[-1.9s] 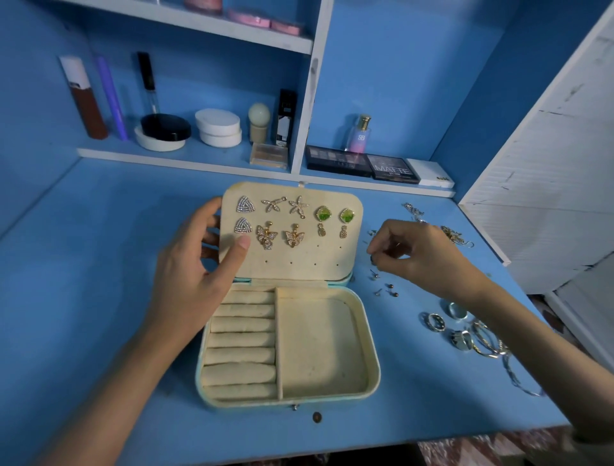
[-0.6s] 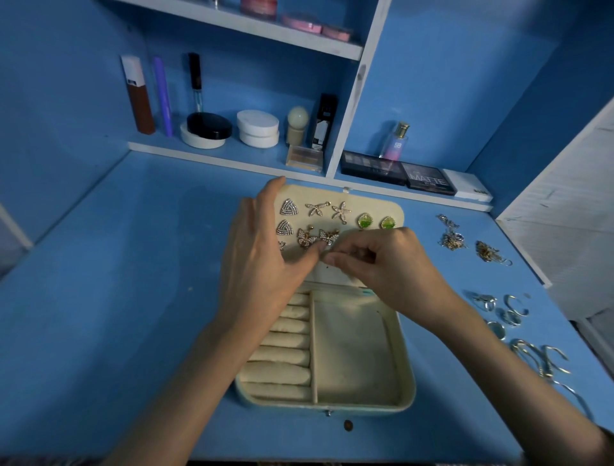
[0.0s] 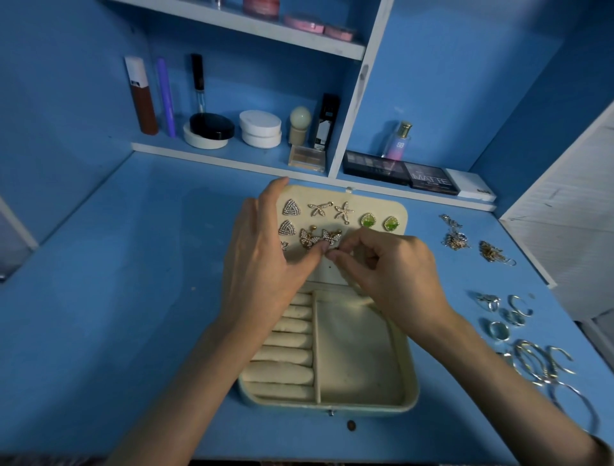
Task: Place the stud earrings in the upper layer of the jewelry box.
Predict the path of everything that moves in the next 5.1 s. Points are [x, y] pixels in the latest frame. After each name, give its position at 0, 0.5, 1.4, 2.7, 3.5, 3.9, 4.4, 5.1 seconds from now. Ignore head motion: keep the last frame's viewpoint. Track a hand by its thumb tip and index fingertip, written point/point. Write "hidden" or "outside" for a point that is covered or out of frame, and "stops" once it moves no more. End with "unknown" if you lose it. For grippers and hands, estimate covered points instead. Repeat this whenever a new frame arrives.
cream earring panel of the jewelry box: [334, 233] [334, 234] [328, 247] [343, 309] [342, 310] stops
tiny earring back: hidden hidden hidden [411, 244] [408, 250] [360, 272] [340, 286] [338, 289]
left hand: [329, 242]/[289, 179] [332, 248]/[282, 177] [323, 284]/[324, 262] [329, 351]/[315, 298] [332, 353]/[319, 287] [329, 352]/[322, 290] [331, 350]/[323, 291] [329, 353]/[324, 295]
right hand: [329, 250]/[342, 257] [359, 241]/[343, 240] [346, 256]/[362, 205] [426, 240]/[422, 241] [410, 253]/[406, 253] [363, 275]/[360, 275] [340, 287]/[336, 288] [339, 287]/[329, 287]

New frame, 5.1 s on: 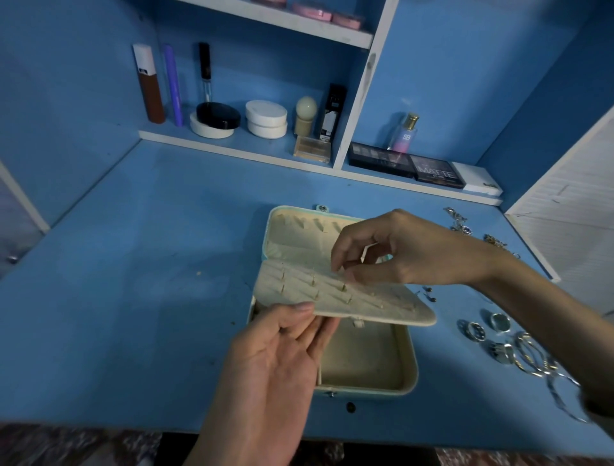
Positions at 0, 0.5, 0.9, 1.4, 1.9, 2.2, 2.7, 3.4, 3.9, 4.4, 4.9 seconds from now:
cream earring panel of the jewelry box: [340, 293] [339, 294] [344, 277] [341, 233] [337, 227] [333, 226] stops
heart-shaped stud earring: hidden hidden hidden hidden hidden hidden [395, 276] [371, 244] [357, 243] stops
left hand: [330, 330]/[326, 279] [322, 330]/[327, 277] [333, 307]/[311, 278] [338, 283]/[314, 248] [283, 193]/[298, 187] [282, 196]/[295, 187] stops
right hand: [342, 273]/[332, 273] [340, 276]/[333, 280] [406, 272]/[383, 269] [400, 259]/[382, 237] [393, 251]/[380, 236] [425, 253]/[412, 248] [393, 279]/[389, 278] [376, 249]/[371, 240] [359, 243]/[362, 246] [366, 237]/[364, 236] [436, 229]/[430, 230]

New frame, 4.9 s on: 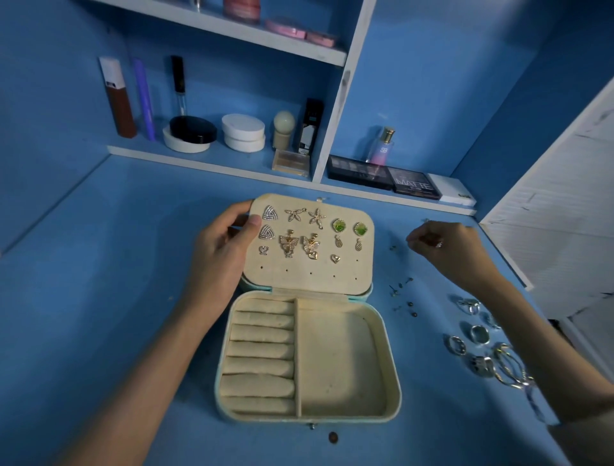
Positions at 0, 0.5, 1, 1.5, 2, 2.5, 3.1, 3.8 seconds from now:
cream earring panel of the jewelry box: [309, 245] [309, 245] [309, 245] [310, 244] [310, 244] [312, 243] [318, 246] [328, 312]
tiny earring back: hidden hidden hidden [399, 264] [394, 261] [369, 204] [375, 212] [399, 269]
left hand: [258, 214]/[268, 206] [258, 215]/[268, 207] [258, 215]/[268, 206] [258, 216]/[270, 206] [259, 216]/[270, 205] [258, 217]/[269, 204] [342, 299]/[343, 272] [371, 342]/[343, 288]
right hand: [415, 242]/[409, 243] [397, 247]/[399, 248] [402, 247]/[396, 249] [400, 260]/[400, 260] [396, 259]/[394, 259] [370, 203]/[370, 206] [373, 214]/[376, 220] [401, 271]/[399, 273]

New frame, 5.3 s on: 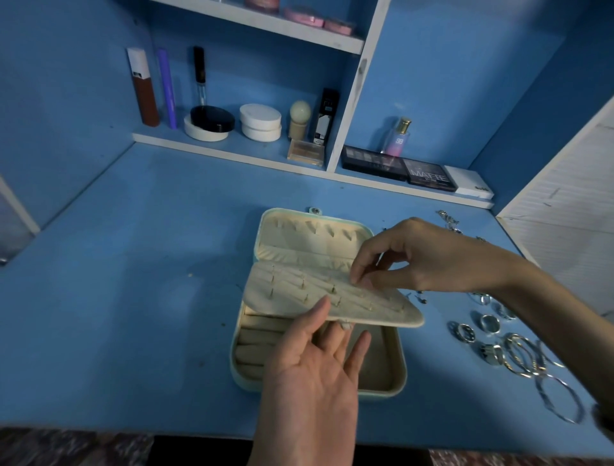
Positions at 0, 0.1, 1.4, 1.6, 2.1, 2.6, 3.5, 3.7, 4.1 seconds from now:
cream earring panel of the jewelry box: [329, 294] [329, 294] [341, 269] [336, 245] [327, 229] [323, 230] stops
small dark stud earring: hidden hidden hidden hidden [424, 300] [424, 300] [424, 302] [423, 300] [386, 261]
left hand: [367, 345]/[350, 279] [366, 346]/[350, 281] [372, 285]/[367, 258] [365, 276]/[354, 247] [266, 205]/[269, 182] [266, 210]/[275, 194] stops
right hand: [361, 280]/[349, 284] [360, 280]/[351, 282] [411, 278]/[392, 261] [408, 262]/[401, 250] [396, 239]/[384, 220] [406, 244]/[392, 234] [423, 306]/[422, 301] [423, 303]/[422, 299] [388, 263]/[387, 261]

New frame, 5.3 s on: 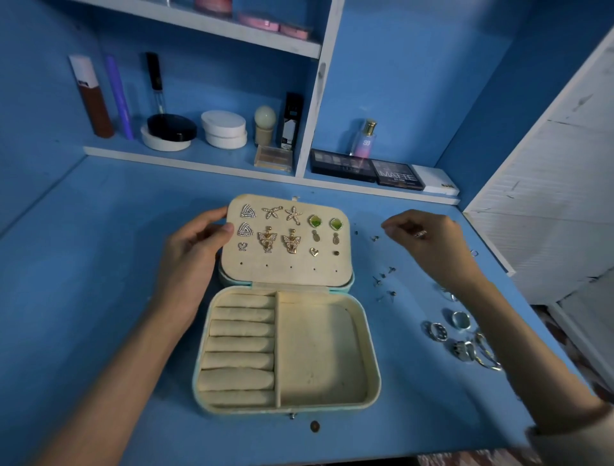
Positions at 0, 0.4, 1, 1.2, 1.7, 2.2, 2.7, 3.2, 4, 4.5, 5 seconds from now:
cream earring panel of the jewelry box: [288, 241] [287, 241] [288, 240] [288, 241] [288, 240] [287, 240] [287, 241] [287, 240] [293, 235] [296, 236] [300, 243]
tiny earring back: hidden hidden hidden hidden hidden hidden hidden [376, 250] [343, 191] [356, 192] [379, 208]
left hand: [231, 222]/[237, 203] [232, 223]/[238, 203] [231, 223]/[237, 203] [231, 223]/[237, 202] [231, 223]/[237, 203] [230, 224]/[236, 203] [231, 223]/[237, 204] [231, 224]/[237, 203] [306, 261]/[309, 236] [339, 281]/[350, 265] [349, 272]/[357, 259]
right hand: [389, 228]/[383, 228] [396, 238]/[391, 236] [377, 235]/[377, 236] [370, 236]/[377, 238] [374, 244]/[372, 244] [383, 257]/[375, 257] [391, 255]/[381, 253] [379, 250]/[377, 252] [340, 191]/[344, 195] [354, 195]/[355, 199] [379, 210]/[379, 214]

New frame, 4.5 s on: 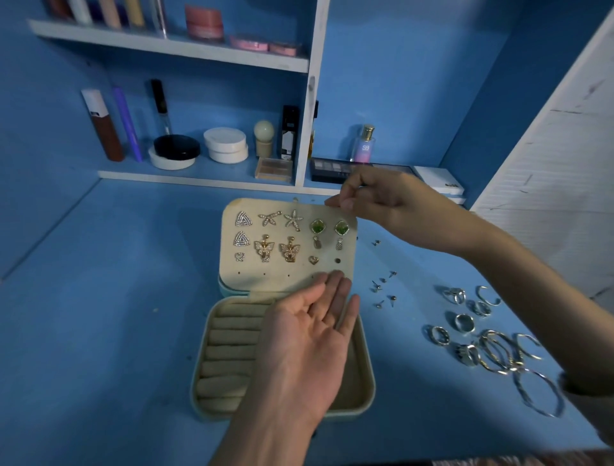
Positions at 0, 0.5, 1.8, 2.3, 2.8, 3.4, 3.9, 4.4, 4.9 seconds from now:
cream earring panel of the jewelry box: [288, 246] [289, 253] [286, 319] [286, 319] [287, 320] [291, 283] [288, 247] [285, 250] [284, 252]
tiny earring back: [343, 201] [362, 215] [346, 295] [343, 301] [344, 301] hidden hidden hidden hidden
left hand: [331, 289]/[343, 272] [335, 279]/[349, 266] [360, 373]/[358, 310] [359, 370]/[356, 308] [351, 365]/[350, 302] [350, 342]/[349, 289] [241, 240]/[236, 216] [228, 223]/[237, 219] [228, 226]/[236, 217]
right hand: [341, 203]/[343, 207] [362, 218]/[363, 222] [347, 296]/[342, 295] [344, 299]/[336, 301] [346, 296]/[338, 303] [374, 293]/[361, 279] [354, 243]/[350, 243] [403, 223]/[389, 224] [385, 243]/[379, 239]

